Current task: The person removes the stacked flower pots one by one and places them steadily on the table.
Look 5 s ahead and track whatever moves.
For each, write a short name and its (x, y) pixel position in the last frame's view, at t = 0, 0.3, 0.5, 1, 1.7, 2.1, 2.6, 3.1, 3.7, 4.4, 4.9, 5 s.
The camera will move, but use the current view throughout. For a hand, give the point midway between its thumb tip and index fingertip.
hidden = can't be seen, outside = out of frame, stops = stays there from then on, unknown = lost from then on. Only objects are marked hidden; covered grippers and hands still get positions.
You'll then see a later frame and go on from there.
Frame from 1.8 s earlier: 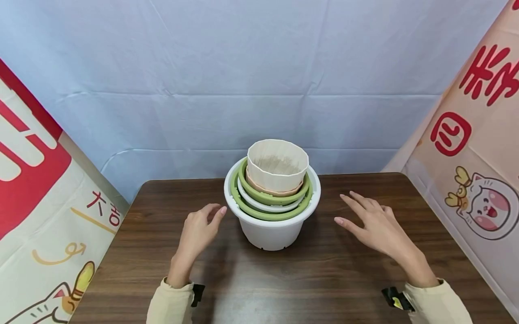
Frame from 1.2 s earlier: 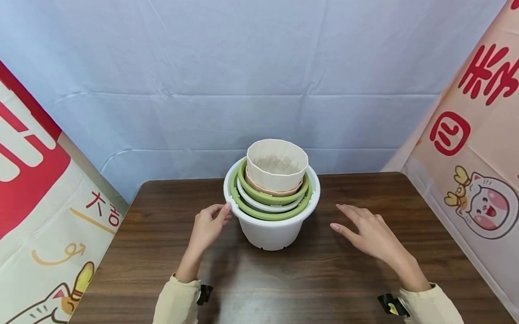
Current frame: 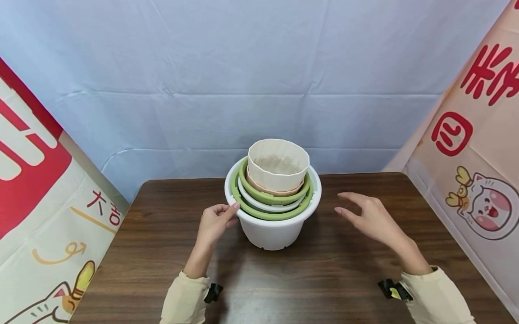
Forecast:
right hand: (343, 203) (341, 195) (340, 193) (336, 185) (331, 178) (327, 175) (321, 168) (317, 162) (313, 153) stops

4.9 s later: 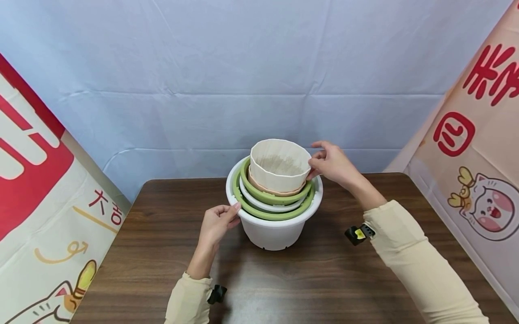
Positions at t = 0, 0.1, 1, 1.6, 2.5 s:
cream ribbed flower pot: (281, 166) (281, 166) (280, 166) (283, 162) (303, 145)
right hand: (317, 152) (317, 152) (315, 158) (319, 152) (344, 130)

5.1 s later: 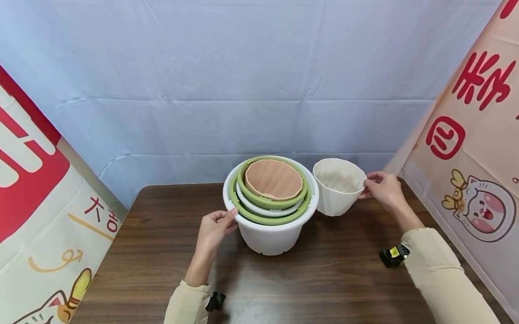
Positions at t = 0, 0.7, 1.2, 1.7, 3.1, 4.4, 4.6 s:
cream ribbed flower pot: (338, 186) (332, 195) (329, 195) (325, 191) (322, 184) (322, 191) (322, 191)
right hand: (370, 179) (362, 189) (356, 190) (352, 188) (347, 183) (336, 166) (332, 164)

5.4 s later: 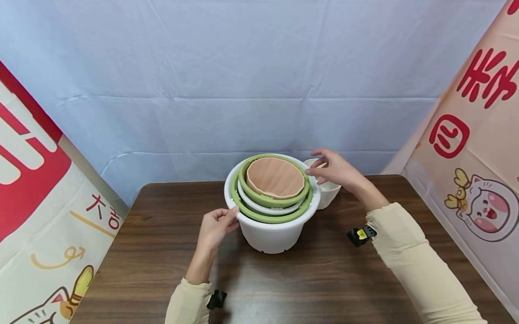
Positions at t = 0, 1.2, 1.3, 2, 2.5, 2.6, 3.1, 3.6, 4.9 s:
right hand: (313, 163) (303, 172) (303, 172) (304, 175) (304, 174) stops

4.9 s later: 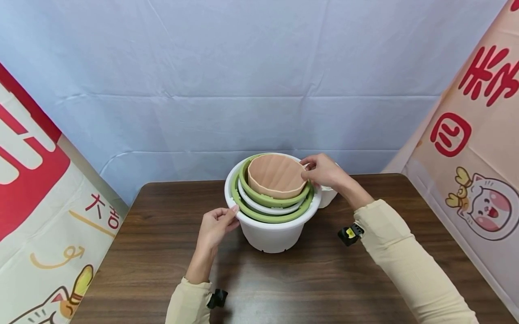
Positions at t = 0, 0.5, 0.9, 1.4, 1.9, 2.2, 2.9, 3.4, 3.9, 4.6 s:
peach ribbed flower pot: (277, 176) (278, 175) (278, 175) (279, 175) (280, 173) (280, 172) (284, 167) (289, 162) (297, 156) (316, 150)
right hand: (307, 170) (307, 168) (308, 168) (308, 167) (309, 165) (311, 163) (319, 157) (325, 151) (335, 145) (356, 137)

